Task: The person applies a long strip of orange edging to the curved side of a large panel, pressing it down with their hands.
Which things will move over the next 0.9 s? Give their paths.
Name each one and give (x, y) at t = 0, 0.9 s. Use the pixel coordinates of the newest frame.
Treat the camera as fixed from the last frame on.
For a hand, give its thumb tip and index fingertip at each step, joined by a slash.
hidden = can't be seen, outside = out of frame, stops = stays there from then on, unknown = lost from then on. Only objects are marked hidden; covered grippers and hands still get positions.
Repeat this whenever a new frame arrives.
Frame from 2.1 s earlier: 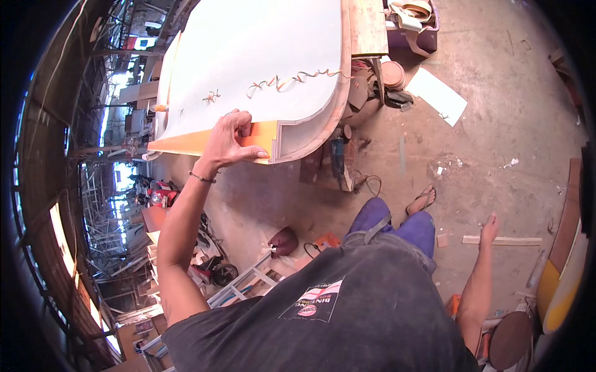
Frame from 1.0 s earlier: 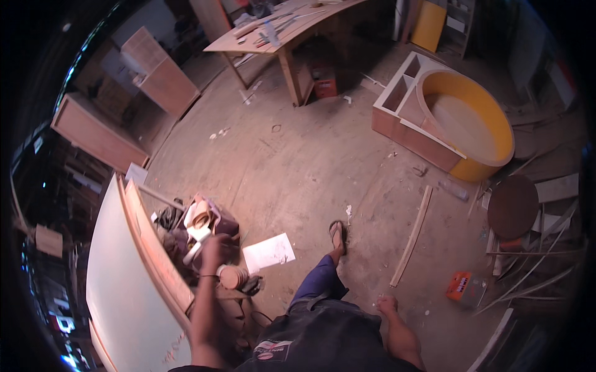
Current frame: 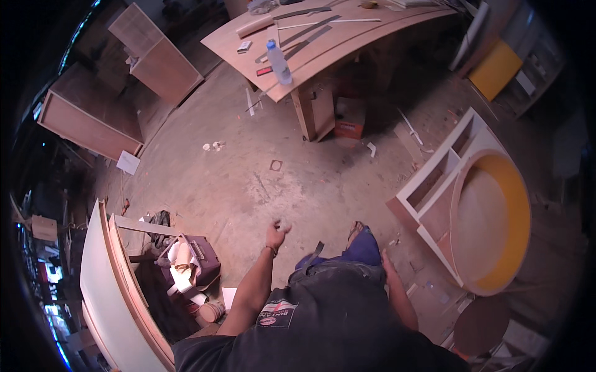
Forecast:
left hand: (291, 226)/(278, 221) (246, 108)/(249, 114)
right hand: (383, 249)/(371, 257) (383, 122)/(381, 132)

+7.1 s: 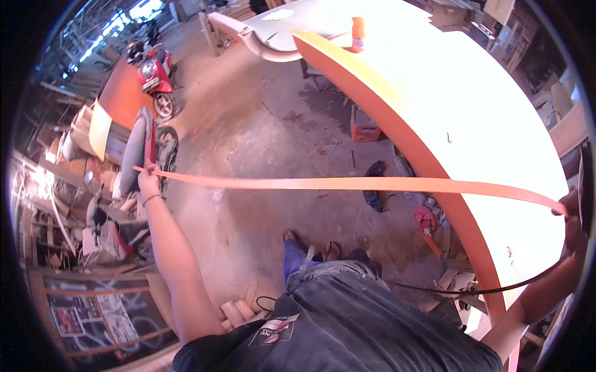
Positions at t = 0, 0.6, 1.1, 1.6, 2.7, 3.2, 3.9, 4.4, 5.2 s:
long orange edging strip: (359, 184) (265, 91) (267, 66) (274, 60) (274, 48) (275, 62) (328, 75) (347, 85) (346, 82)
left hand: (141, 163)/(143, 157) (262, 51)/(270, 43) (264, 43)/(274, 34) (272, 38)/(282, 32) (251, 29)/(261, 25) (292, 33)/(307, 31) (304, 39)/(315, 37) (309, 54)/(309, 53) (300, 52)/(302, 52)

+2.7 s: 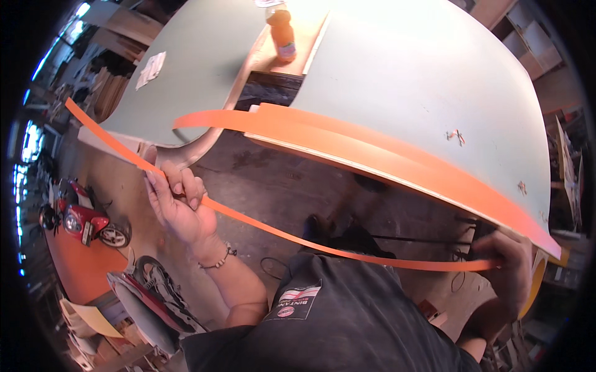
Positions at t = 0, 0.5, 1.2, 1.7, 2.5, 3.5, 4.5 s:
long orange edging strip: (270, 230) (315, 269) (389, 211) (408, 200) (400, 194) (391, 190) (396, 189)
left hand: (149, 175)/(155, 145) (300, 190)/(319, 153) (280, 142)/(287, 118) (275, 141)/(267, 132) (250, 140)/(246, 132) (236, 156)/(229, 149) (240, 153)/(246, 141)
right hand: (468, 262)/(477, 245) (387, 266)/(404, 231) (416, 233)/(409, 214) (428, 215)/(423, 198) (420, 211)/(418, 193) (419, 209)/(411, 186) (413, 201)/(411, 194)

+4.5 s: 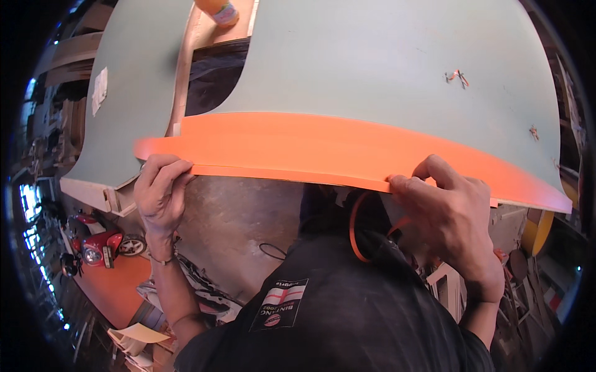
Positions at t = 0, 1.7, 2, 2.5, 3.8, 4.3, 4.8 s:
long orange edging strip: (380, 186) (387, 181) (382, 182) (379, 181) (469, 197) (466, 200) (466, 201)
left hand: (188, 172)/(186, 163) (278, 169)/(275, 157) (277, 172)/(276, 162) (341, 188)/(346, 172) (333, 178)/(342, 162) (390, 194)/(403, 178) (398, 201)/(415, 187)
right hand: (405, 197)/(401, 189) (407, 189)/(404, 177) (400, 189)/(398, 179) (396, 188)/(396, 181) (506, 227)/(509, 214) (496, 215)/(489, 200) (493, 225)/(492, 201)

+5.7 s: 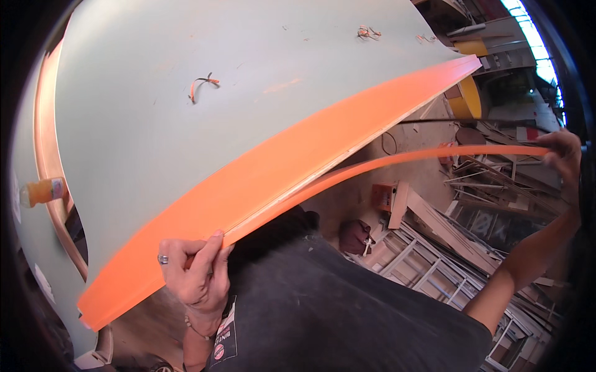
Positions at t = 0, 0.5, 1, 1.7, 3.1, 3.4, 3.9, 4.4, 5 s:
long orange edging strip: (312, 190) (310, 182) (320, 171) (320, 169) (160, 287) (151, 293) (135, 303) (138, 301) (127, 309)
left hand: (229, 246)/(222, 234) (224, 249)/(218, 233) (269, 213)/(269, 202) (276, 206)/(273, 197) (127, 316)/(116, 315) (129, 321)/(114, 317) (117, 323)/(106, 322) (116, 319)/(106, 320) (118, 324)/(104, 322)
right hand: (542, 159)/(543, 140) (466, 87)/(466, 79) (437, 96)/(441, 90) (307, 199)/(300, 181) (193, 269)/(176, 269) (180, 285)/(160, 282) (136, 311)/(122, 307) (133, 308)/(121, 307) (127, 316)/(117, 314)

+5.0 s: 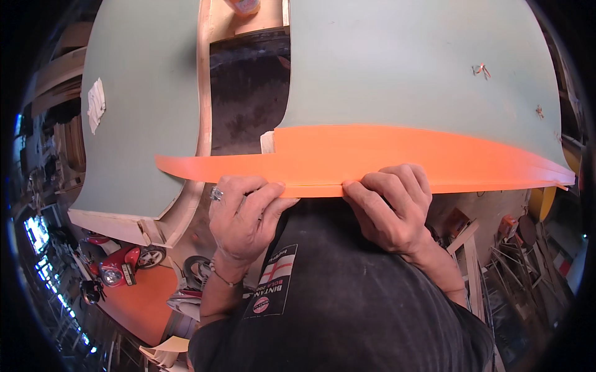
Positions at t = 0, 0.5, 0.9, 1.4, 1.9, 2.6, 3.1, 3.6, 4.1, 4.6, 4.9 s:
long orange edging strip: (456, 188) (452, 184) (452, 189) (440, 197) (449, 194) (447, 189) (430, 193) (457, 176) (496, 163) (520, 164) (526, 171)
left hand: (287, 197)/(278, 182) (287, 195)/(278, 188) (312, 215)/(286, 184) (323, 217)/(295, 177) (310, 190)/(309, 179) (308, 187)/(314, 181) (309, 184)/(257, 165) (298, 180)/(284, 172) (456, 167)/(464, 158) (523, 165)/(526, 163) (529, 169)/(534, 168)
right hand: (358, 193)/(352, 183) (337, 202)/(338, 183) (322, 195)/(321, 182) (316, 186)/(314, 178) (351, 184)/(350, 178) (415, 190)/(412, 175) (340, 193)/(337, 181) (310, 184)/(323, 176) (497, 169)/(501, 169) (538, 170)/(539, 168) (541, 176)/(545, 175)

